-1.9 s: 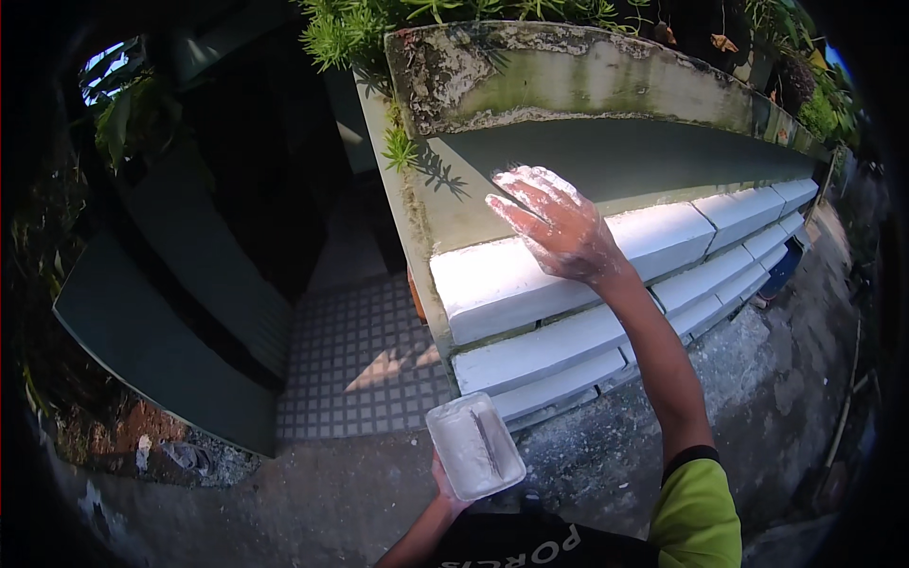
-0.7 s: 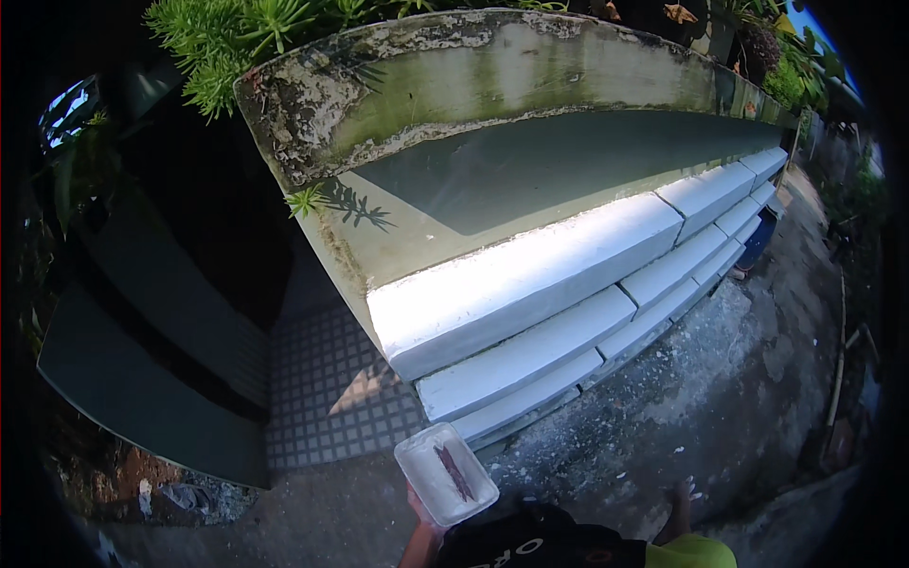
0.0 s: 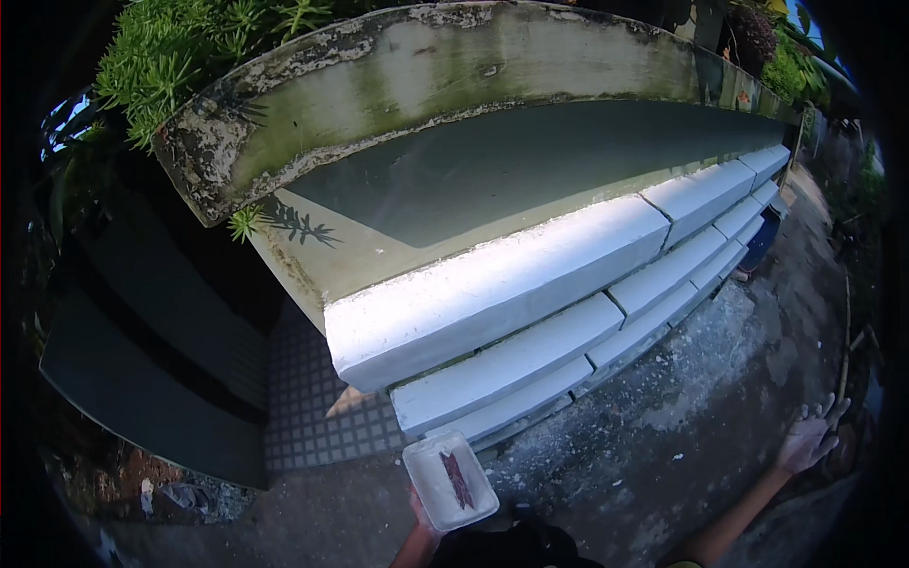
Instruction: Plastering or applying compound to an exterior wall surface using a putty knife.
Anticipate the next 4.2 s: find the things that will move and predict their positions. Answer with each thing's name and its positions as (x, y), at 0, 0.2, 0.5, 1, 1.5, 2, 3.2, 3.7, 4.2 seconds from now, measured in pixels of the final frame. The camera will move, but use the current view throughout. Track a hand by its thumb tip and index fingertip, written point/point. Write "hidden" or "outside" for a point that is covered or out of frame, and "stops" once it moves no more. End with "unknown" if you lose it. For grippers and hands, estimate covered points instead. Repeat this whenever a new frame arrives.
right hand: (811, 442)/(821, 398) (616, 506)/(620, 489) (563, 456)/(563, 447) (584, 486)/(602, 465) (592, 411)/(594, 409) (579, 418)/(571, 406) (305, 233)/(278, 254) (393, 170)/(363, 176) (442, 229)/(421, 218)

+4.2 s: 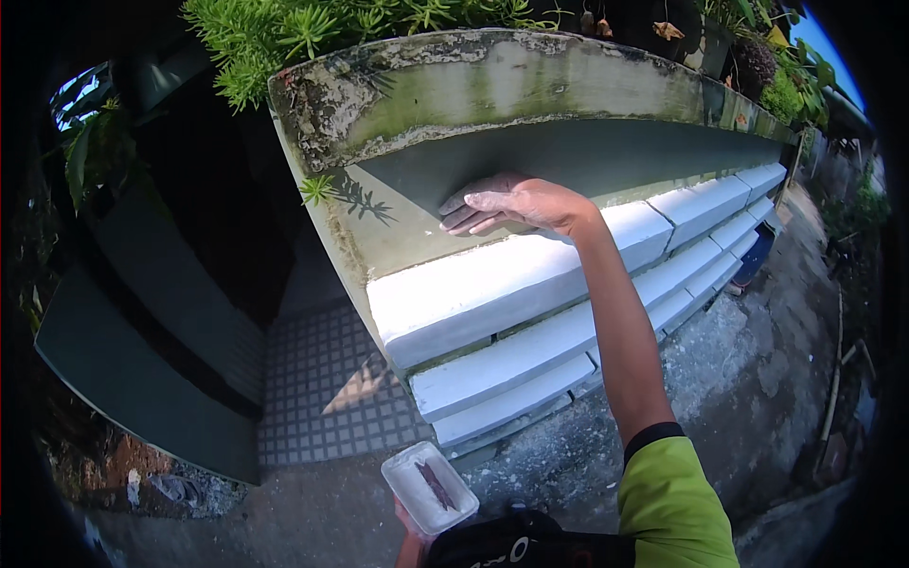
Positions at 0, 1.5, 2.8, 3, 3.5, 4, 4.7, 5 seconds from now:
rectangular plastic tub of white putty: hidden (483, 468) (488, 478) (486, 475) (454, 482) (437, 481) stops
red plastic putty knife: hidden (489, 466) (492, 475) (493, 473) (461, 480) (444, 480) stops
right hand: (492, 217)/(470, 208) (719, 168)/(705, 159) (506, 192)/(478, 206) (601, 123)/(570, 118) (431, 192)/(401, 203) (403, 189)/(378, 188) (416, 172)/(387, 168) (422, 210)/(395, 204)

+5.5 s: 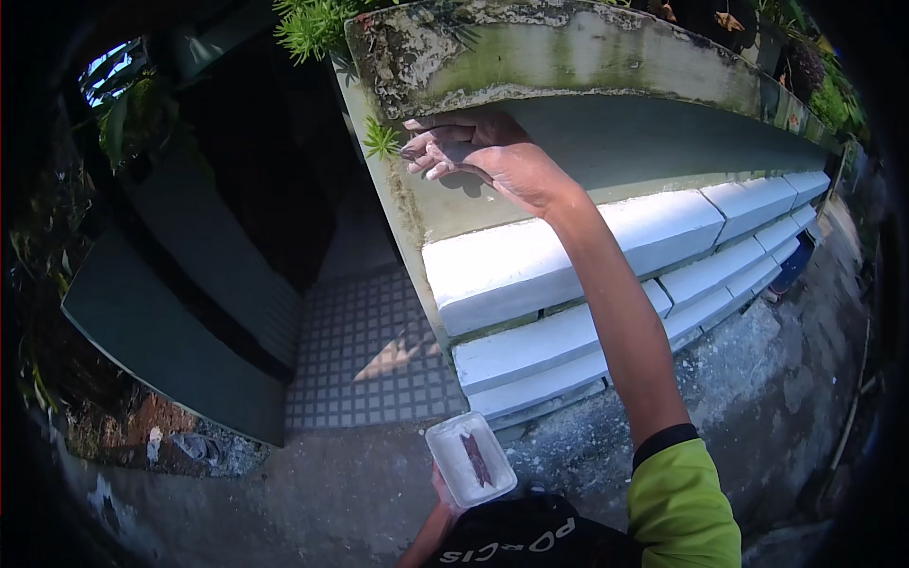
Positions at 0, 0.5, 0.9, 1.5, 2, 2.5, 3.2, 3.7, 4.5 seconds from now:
rectangular plastic tub of white putty: (470, 460) (475, 465) (480, 451) (513, 438) (529, 443) (506, 446) (490, 451) (480, 451) (477, 446)
red plastic putty knife: (476, 459) (482, 464) (487, 448) (544, 422) (543, 432) (539, 431) (517, 428) (498, 426) (559, 363)
left hand: (436, 446)/(476, 429) (446, 451)/(488, 439) (440, 434)/(481, 416) (469, 436)/(508, 413) (486, 444)/(512, 423) (457, 445)/(494, 423) (440, 442)/(481, 425) (431, 441)/(473, 424) (432, 437)/(470, 420)
right hand: (447, 152)/(423, 147) (559, 133)/(536, 131) (663, 228)/(672, 205) (556, 423)/(553, 414) (554, 432)/(549, 426) (551, 429)/(546, 420) (531, 441)/(537, 425) (511, 444)/(511, 418) (572, 386)/(582, 344)

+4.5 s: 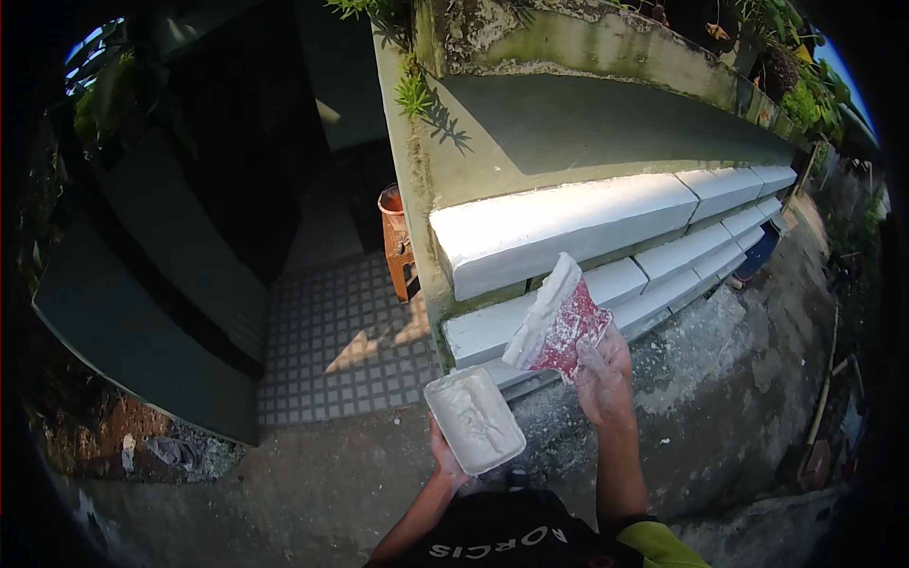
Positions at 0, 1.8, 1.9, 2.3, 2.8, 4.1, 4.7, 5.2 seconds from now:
rectangular plastic tub of white putty: (474, 420) hidden (453, 423) (457, 420) (452, 417) (481, 440) (512, 449) (487, 438)
red plastic putty knife: (564, 324) (516, 149) (517, 167) (511, 129) (553, 123) (534, 150) (503, 182) (494, 173)
right hand: (579, 344)/(583, 306) (522, 186)/(501, 149) (529, 202)/(502, 169) (533, 142)/(543, 135) (585, 171)/(571, 139) (549, 187)/(520, 159) (510, 213)/(483, 183) (510, 207)/(469, 177)

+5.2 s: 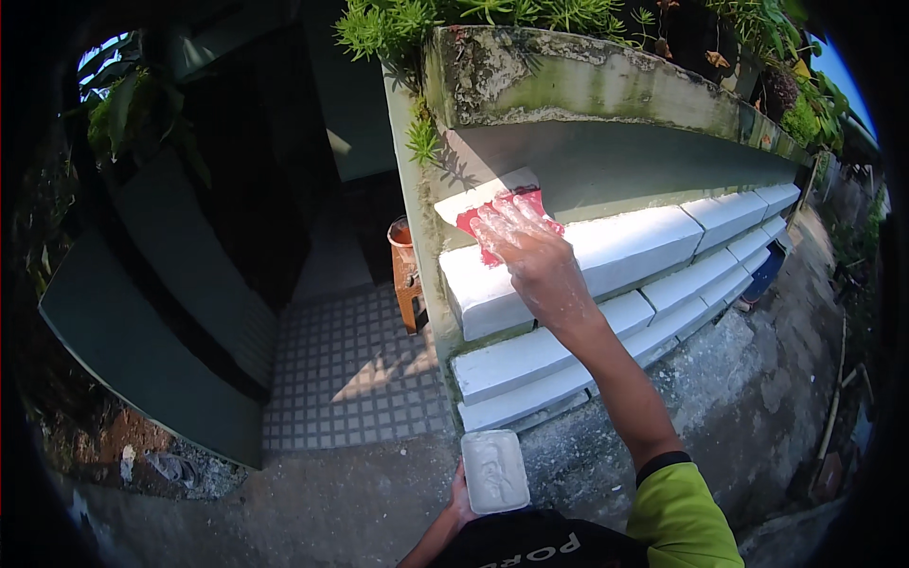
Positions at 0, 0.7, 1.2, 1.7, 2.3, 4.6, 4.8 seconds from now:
red plastic putty knife: (501, 216) (514, 166) (571, 152) (584, 148) (563, 190) (582, 185) (591, 147)
right hand: (518, 249)/(478, 220) (516, 212)/(492, 184) (585, 197)/(559, 167) (589, 189)/(569, 167) (567, 220)/(546, 202) (596, 210)/(575, 177) (603, 187)/(582, 164)

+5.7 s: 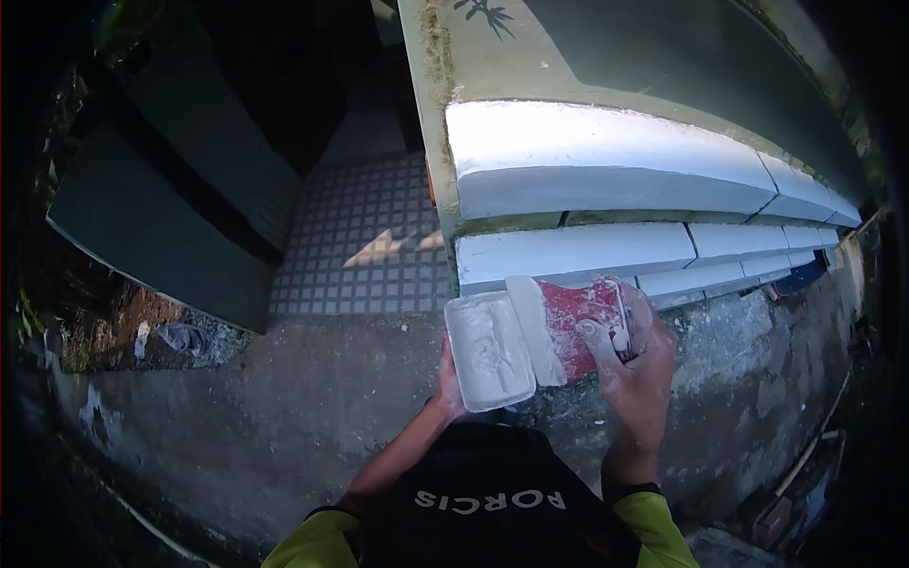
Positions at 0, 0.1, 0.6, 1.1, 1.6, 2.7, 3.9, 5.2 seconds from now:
red plastic putty knife: (571, 328) (541, 359) (519, 357) (541, 345) (545, 348) (514, 343) (503, 360) (525, 357)
right hand: (593, 329)/(604, 287) (555, 355)/(563, 316) (523, 359)/(532, 330) (551, 338)/(555, 315) (544, 362)/(552, 329) (518, 351)/(522, 319) (515, 364)/(520, 334) (531, 365)/(540, 332)

